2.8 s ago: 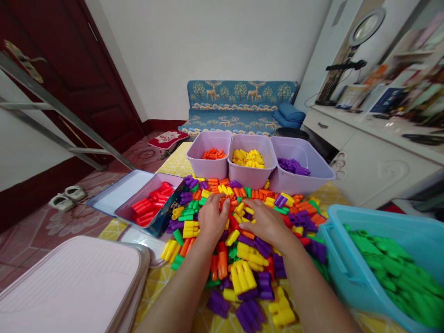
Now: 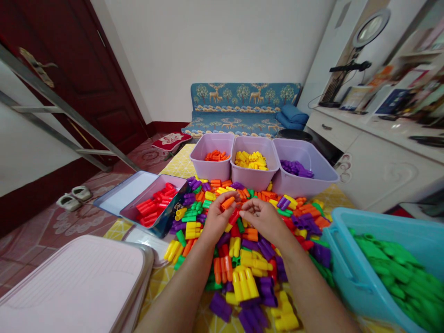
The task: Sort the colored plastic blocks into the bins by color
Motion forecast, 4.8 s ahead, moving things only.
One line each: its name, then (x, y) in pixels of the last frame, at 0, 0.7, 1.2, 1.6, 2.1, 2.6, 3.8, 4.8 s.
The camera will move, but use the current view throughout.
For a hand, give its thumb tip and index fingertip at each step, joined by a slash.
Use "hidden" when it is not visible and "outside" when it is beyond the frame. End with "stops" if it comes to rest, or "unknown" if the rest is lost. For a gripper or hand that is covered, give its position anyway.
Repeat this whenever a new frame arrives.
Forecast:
red block: hidden (243, 199) (187, 181) hidden hidden hidden hidden hidden
left hand: (238, 203)/(238, 194) (243, 206)/(243, 198) (187, 185)/(191, 184) (183, 185)/(191, 182) (234, 214)/(237, 207) (232, 205)/(235, 204) (216, 159)/(212, 159) (234, 210)/(241, 201)
right hand: (239, 213)/(240, 212) (244, 202)/(245, 202) (248, 196)/(249, 192) (247, 200)/(245, 197) (242, 222)/(237, 206) (242, 209)/(241, 206) (242, 208)/(241, 205) (245, 212)/(243, 200)

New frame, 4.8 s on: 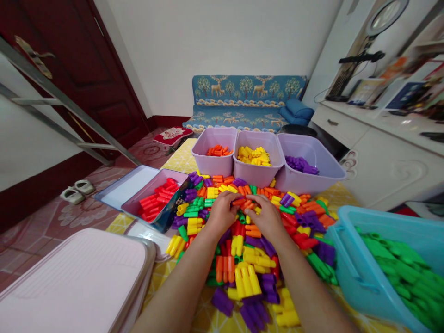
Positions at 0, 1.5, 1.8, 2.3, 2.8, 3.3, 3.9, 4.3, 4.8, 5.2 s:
orange block: (239, 202) (246, 196) (253, 192) (234, 210) hidden hidden hidden hidden hidden hidden
left hand: (237, 206)/(244, 198) (244, 201)/(247, 195) (244, 201)/(245, 190) (242, 206)/(247, 203) (240, 199)/(244, 197) (237, 202)/(238, 191) (241, 214)/(248, 196) (244, 212)/(249, 188) (253, 209)/(253, 194) (249, 201)/(246, 188)
right hand: (248, 209)/(246, 196) (249, 199)/(248, 195) (256, 195)/(257, 194) (240, 203)/(234, 204) (259, 198)/(256, 194) (250, 209)/(252, 195) (254, 213)/(248, 194) (251, 208)/(248, 195) (256, 198)/(258, 197) (259, 195)/(260, 190)

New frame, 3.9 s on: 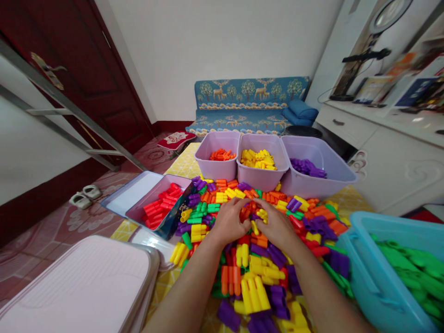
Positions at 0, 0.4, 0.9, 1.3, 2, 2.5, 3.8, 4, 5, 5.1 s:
purple block: hidden hidden (249, 206) (248, 204) (249, 207) (251, 210) (178, 174) (212, 179) (336, 175) (336, 175)
left hand: (246, 220)/(252, 201) (249, 218)/(253, 193) (258, 215)/(257, 199) (254, 207)/(250, 193) (245, 200)/(238, 217) (247, 200)/(248, 204) (182, 178)/(178, 174) (211, 181)/(208, 175) (239, 202)/(242, 202) (240, 203)/(242, 202)
right hand: (260, 219)/(252, 199) (256, 214)/(252, 200) (261, 205)/(264, 202) (264, 201)/(265, 195) (262, 216)/(256, 210) (254, 211)/(252, 206) (257, 203)/(253, 207) (257, 203)/(254, 203) (257, 207)/(260, 193) (251, 211)/(256, 193)

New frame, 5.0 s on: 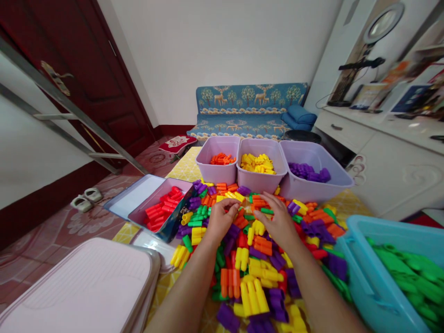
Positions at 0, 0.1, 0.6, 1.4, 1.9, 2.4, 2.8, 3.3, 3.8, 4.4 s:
left hand: (239, 206)/(241, 205) (239, 207)/(242, 205) (241, 206)/(243, 204) (226, 192)/(230, 188) (235, 174)/(234, 162) (246, 201)/(248, 195) (247, 205)/(249, 203) (220, 194)/(217, 186) (229, 197)/(230, 194) (248, 224)/(250, 210)
right hand: (256, 210)/(259, 197) (250, 215)/(256, 196) (256, 212)/(253, 206) (254, 208)/(252, 207) (253, 209)/(251, 208) (253, 210)/(250, 209) (253, 210)/(250, 209) (252, 210)/(250, 209) (253, 211)/(250, 209) (252, 214)/(252, 203)

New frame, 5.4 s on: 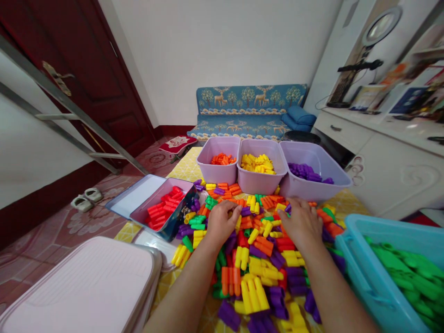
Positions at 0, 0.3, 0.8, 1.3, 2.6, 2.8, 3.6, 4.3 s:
purple block: hidden (247, 211) (246, 209) (247, 207) (255, 221) (255, 221) hidden hidden
left hand: (240, 207)/(241, 212) (247, 215)/(248, 207) (240, 214)/(246, 207) (239, 209)/(240, 199) (235, 215)/(237, 208) (232, 216)/(241, 206) (237, 209)/(242, 206) (232, 217)/(243, 206)
right hand: (281, 209)/(285, 199) (256, 218)/(250, 204) (247, 213)/(245, 206) (252, 210)/(251, 205) (253, 218)/(252, 212) (253, 217)/(252, 211) (248, 213)/(248, 215) (261, 208)/(260, 202)

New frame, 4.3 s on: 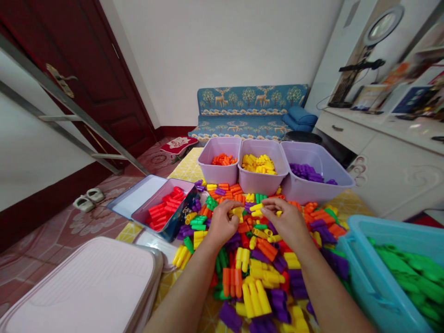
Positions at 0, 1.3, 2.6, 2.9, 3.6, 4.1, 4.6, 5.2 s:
yellow multi-tube block: (257, 210) (247, 212) (245, 209) (245, 209) (269, 173) hidden hidden hidden
left hand: (233, 217)/(244, 207) (248, 212)/(247, 206) (244, 208)/(244, 202) (245, 209)/(244, 203) (241, 207)/(244, 206) (241, 244)/(238, 218) (240, 223)/(242, 201) (246, 208)/(244, 199)
right hand: (263, 209)/(262, 203) (251, 212)/(249, 206) (246, 214)/(246, 218) (247, 212)/(244, 210) (279, 196)/(280, 183) (275, 244)/(268, 217) (248, 231)/(246, 201) (247, 219)/(247, 201)

